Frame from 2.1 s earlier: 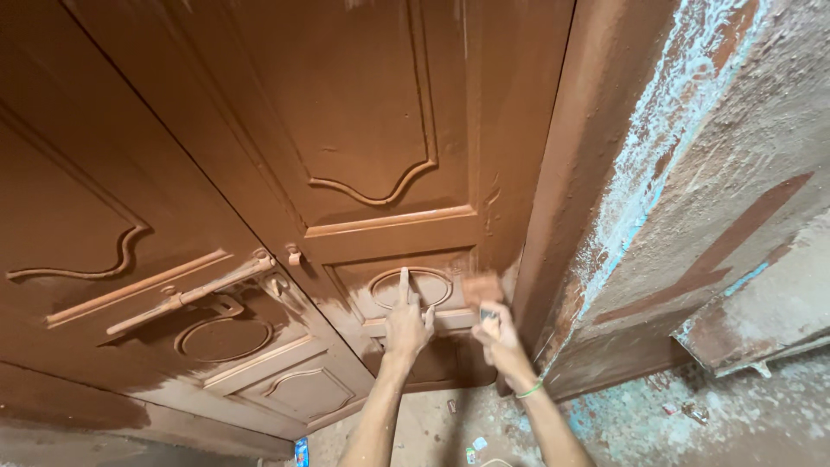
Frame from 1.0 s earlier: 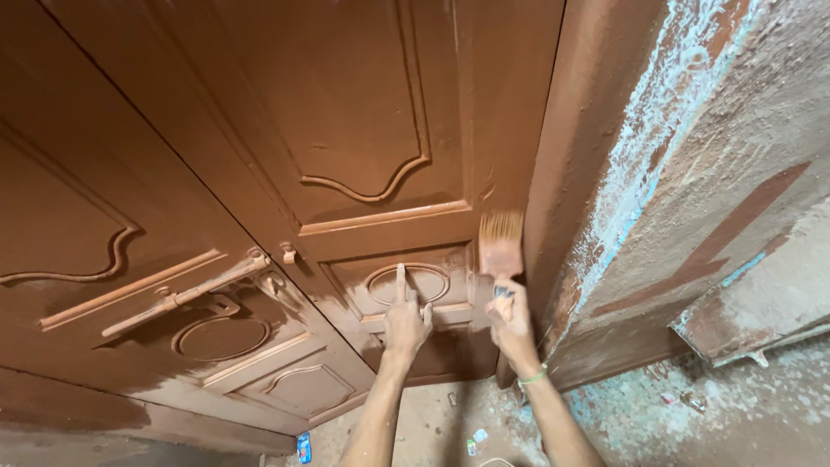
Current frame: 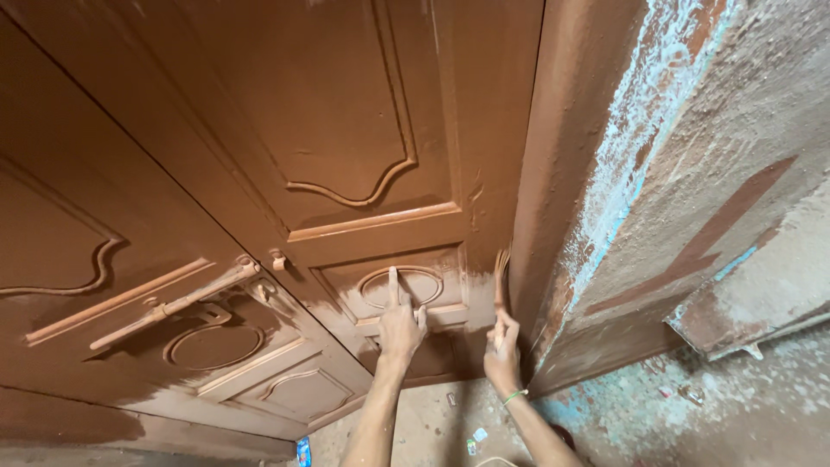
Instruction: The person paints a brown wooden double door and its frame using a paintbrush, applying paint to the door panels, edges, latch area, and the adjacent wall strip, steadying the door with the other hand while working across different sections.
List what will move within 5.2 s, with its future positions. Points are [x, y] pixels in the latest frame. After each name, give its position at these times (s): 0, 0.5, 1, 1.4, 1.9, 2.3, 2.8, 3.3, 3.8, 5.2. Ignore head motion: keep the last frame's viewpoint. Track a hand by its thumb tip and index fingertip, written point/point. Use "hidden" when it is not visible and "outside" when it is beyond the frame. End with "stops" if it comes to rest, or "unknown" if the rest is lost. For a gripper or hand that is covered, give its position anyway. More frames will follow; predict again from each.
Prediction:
wide paintbrush: [499, 293] [504, 267] [467, 348] [450, 273] [467, 355] [462, 280] [465, 318] [482, 309] [505, 256] [474, 262]
left hand: [423, 306]/[409, 302] [424, 306]/[410, 302] [423, 306]/[407, 299] [421, 309]/[406, 300] [419, 313]/[406, 305] [422, 313]/[409, 305] [422, 312]/[409, 303] [422, 310]/[409, 303] [422, 310]/[408, 302] [383, 324]/[364, 293]
right hand: [490, 330]/[500, 300] [487, 317]/[504, 286] [460, 364]/[461, 328] [454, 330]/[464, 289] [460, 354]/[463, 343] [471, 328]/[471, 294] [466, 337]/[468, 315] [480, 334]/[483, 308] [506, 313]/[510, 281] [465, 306]/[475, 280]

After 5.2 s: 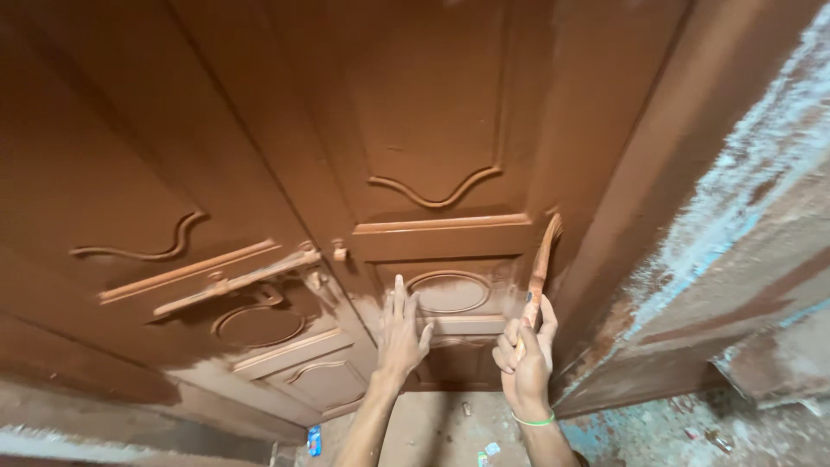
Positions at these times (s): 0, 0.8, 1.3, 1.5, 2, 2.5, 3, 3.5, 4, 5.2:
wide paintbrush: [538, 276] [550, 288] [399, 290] [520, 295] [386, 338] [521, 311] [475, 309] [413, 300] [554, 290] [385, 302]
left hand: [430, 326]/[414, 293] [382, 300]/[360, 266] [370, 298]/[362, 296] [373, 300]/[365, 298] [361, 290]/[360, 281] [364, 288]/[359, 281] [363, 289]/[359, 283] [370, 290]/[360, 271] [373, 293]/[355, 255] [367, 291]/[352, 256]
right hand: [526, 320]/[536, 295] [521, 326]/[537, 306] [409, 350]/[414, 314] [509, 335]/[515, 319] [395, 365]/[399, 354] [501, 341]/[505, 344] [474, 345]/[474, 334] [417, 354]/[428, 322] [528, 325]/[550, 303] [408, 350]/[411, 320]

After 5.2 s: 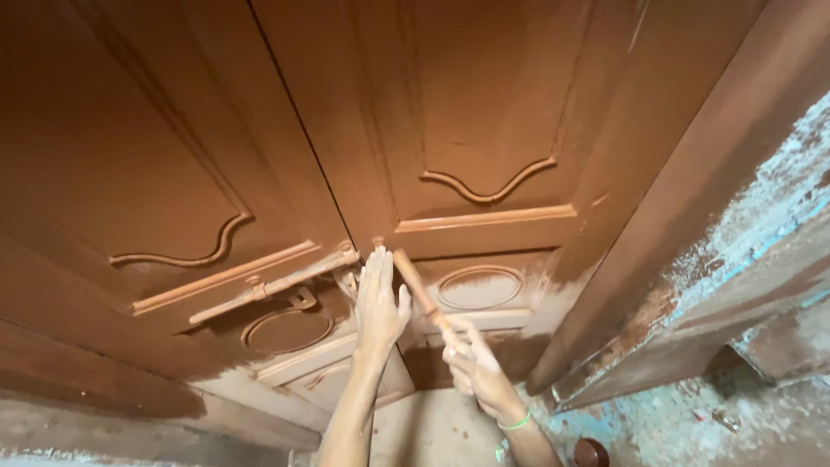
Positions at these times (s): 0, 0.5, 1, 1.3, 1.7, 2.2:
wide paintbrush: [424, 300] [534, 269] [561, 277] [567, 282] [463, 304] [559, 284]
right hand: [452, 348]/[450, 317] [512, 320]/[529, 294] [541, 318]/[564, 295] [545, 318]/[566, 297] [474, 353]/[475, 322] [541, 314]/[555, 297]

